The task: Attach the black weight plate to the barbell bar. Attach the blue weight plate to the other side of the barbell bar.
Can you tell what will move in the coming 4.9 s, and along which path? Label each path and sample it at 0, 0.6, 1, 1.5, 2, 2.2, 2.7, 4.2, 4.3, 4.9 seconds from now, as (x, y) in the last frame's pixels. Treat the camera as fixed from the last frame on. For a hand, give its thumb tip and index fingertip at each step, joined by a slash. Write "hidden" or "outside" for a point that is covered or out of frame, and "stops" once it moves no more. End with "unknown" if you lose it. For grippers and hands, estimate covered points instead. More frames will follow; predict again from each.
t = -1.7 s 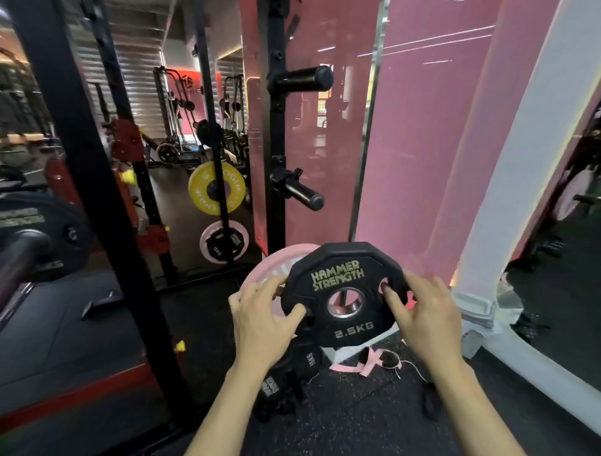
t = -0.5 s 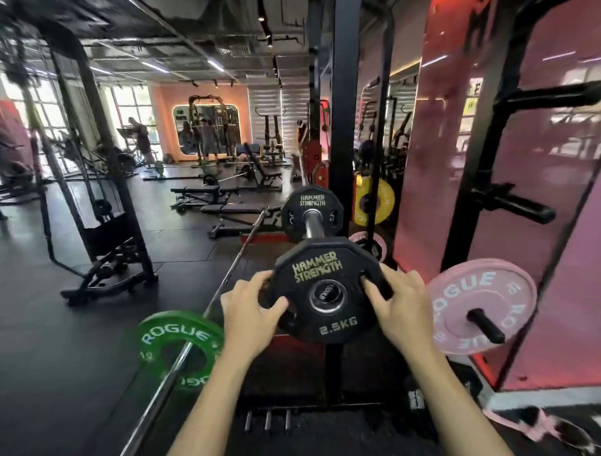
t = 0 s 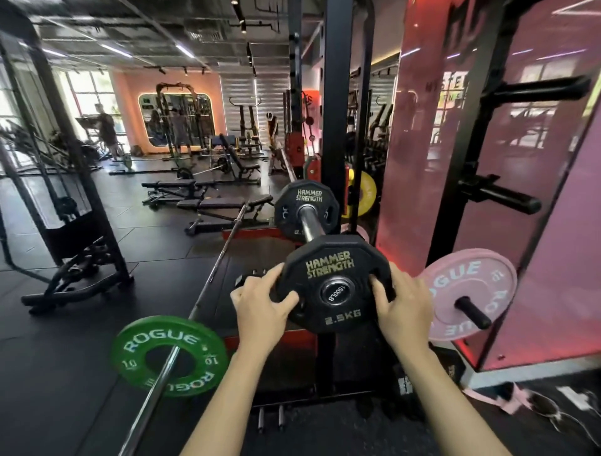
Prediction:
black Hammer Strength weight plate: (335, 287) (332, 277) (326, 253) (309, 221) (307, 218) (305, 216) (305, 216) (305, 216) hidden hidden
left hand: (292, 290)/(285, 265) (308, 275)/(280, 250) (301, 250)/(276, 235) (294, 215)/(270, 207) (294, 212)/(267, 205) (290, 227)/(263, 220) (293, 275)/(273, 259) outside outside outside
right hand: (378, 278)/(382, 264) (359, 266)/(382, 248) (346, 245)/(370, 232) (326, 212)/(346, 205) (325, 208)/(345, 198) (332, 217)/(350, 207) (354, 267)/(369, 249) outside outside outside

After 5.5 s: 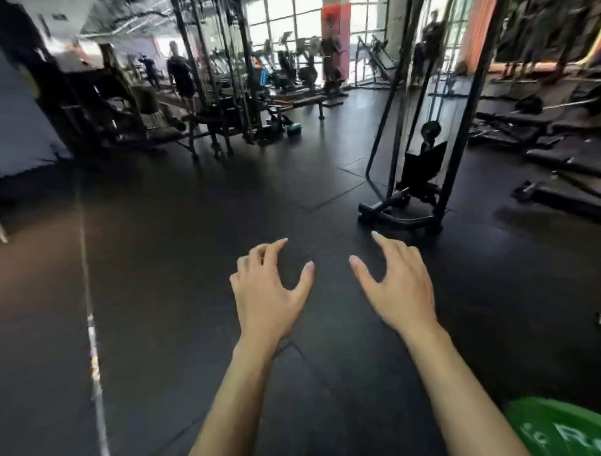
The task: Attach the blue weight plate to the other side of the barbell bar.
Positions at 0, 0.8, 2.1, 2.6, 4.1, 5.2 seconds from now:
left hand: (309, 263)/(287, 241) (487, 134)/(476, 128) outside outside outside outside
right hand: (355, 257)/(375, 232) (514, 141)/(532, 139) outside outside outside outside

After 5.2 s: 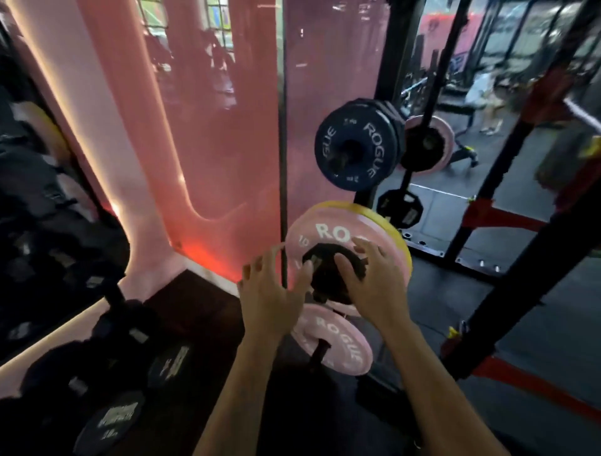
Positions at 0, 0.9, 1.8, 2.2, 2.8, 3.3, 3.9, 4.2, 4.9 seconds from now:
blue Rogue weight plate: (355, 149) (354, 152) (333, 185) (403, 270) outside outside outside outside outside
left hand: (307, 263)/(285, 246) (328, 153)/(321, 142) (294, 174)/(294, 174) (345, 236)/(344, 233) outside/(591, 349) outside outside outside outside
right hand: (339, 254)/(352, 240) (374, 161)/(395, 161) (358, 199)/(373, 196) (444, 312)/(476, 315) outside unknown

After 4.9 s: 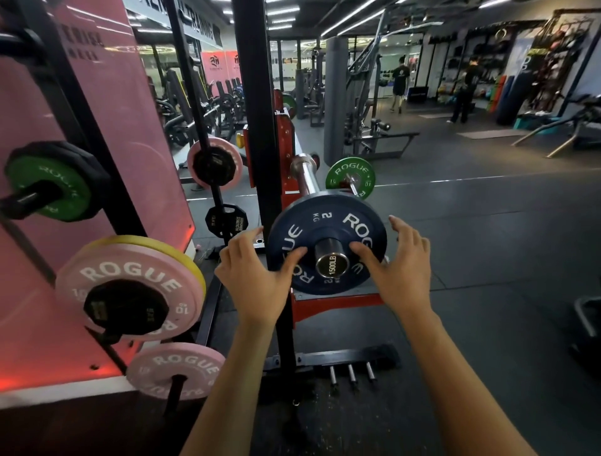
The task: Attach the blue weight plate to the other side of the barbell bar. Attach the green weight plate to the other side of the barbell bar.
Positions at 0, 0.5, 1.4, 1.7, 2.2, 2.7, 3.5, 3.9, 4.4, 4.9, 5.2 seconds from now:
blue Rogue weight plate: (327, 246) (318, 217) (307, 174) stops
left hand: (305, 248)/(261, 231) (298, 212)/(264, 207) (291, 166)/(267, 161) (289, 173)/(265, 169) (305, 216)/(273, 212) (307, 292)/(261, 271) outside outside outside (6, 192)/(2, 190) (31, 196)/(18, 188)
right hand: (355, 244)/(393, 218) (339, 211)/(368, 197) (319, 165)/(336, 167) (320, 174)/(340, 168) (353, 211)/(371, 197) (368, 282)/(391, 255) outside outside outside/(23, 206) (47, 185)/(75, 173) (52, 183)/(77, 170)

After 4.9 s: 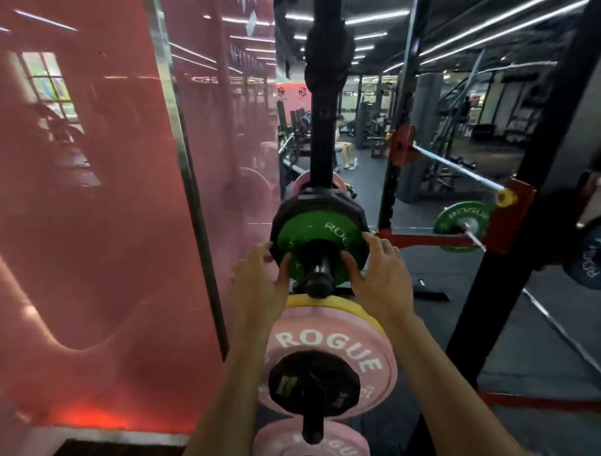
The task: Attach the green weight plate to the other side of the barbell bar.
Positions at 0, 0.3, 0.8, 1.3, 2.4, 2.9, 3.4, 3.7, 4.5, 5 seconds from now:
small green Rogue weight plate: (320, 247) (320, 248) (320, 255) (324, 291) hidden outside outside outside outside outside
left hand: (289, 254)/(271, 247) (293, 255)/(277, 243) (289, 260)/(277, 248) (270, 292)/(268, 284) unknown
right hand: (345, 253)/(365, 236) (342, 248)/(364, 231) (348, 248)/(361, 243) (360, 292)/(373, 284) unknown

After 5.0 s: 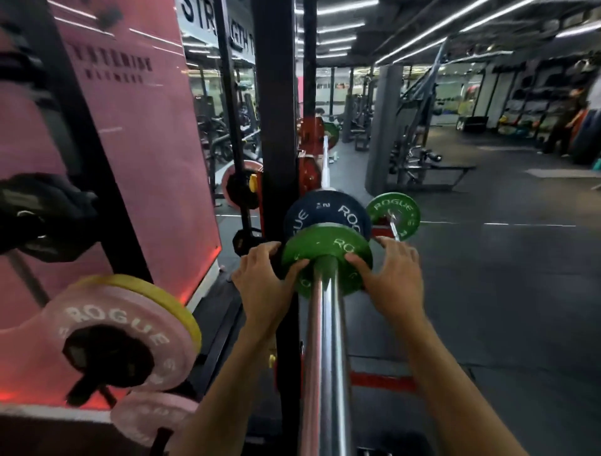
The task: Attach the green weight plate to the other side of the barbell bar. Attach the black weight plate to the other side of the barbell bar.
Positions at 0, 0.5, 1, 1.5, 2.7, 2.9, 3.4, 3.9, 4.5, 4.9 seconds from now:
small green Rogue weight plate: (326, 260) (326, 234) stops
left hand: (305, 256)/(281, 248) (312, 224)/(283, 225) (303, 268)/(273, 255) (276, 426)/(254, 363) unknown
right hand: (348, 254)/(379, 239) (342, 221)/(369, 221) (345, 264)/(375, 249) (392, 452)/(436, 405) unknown

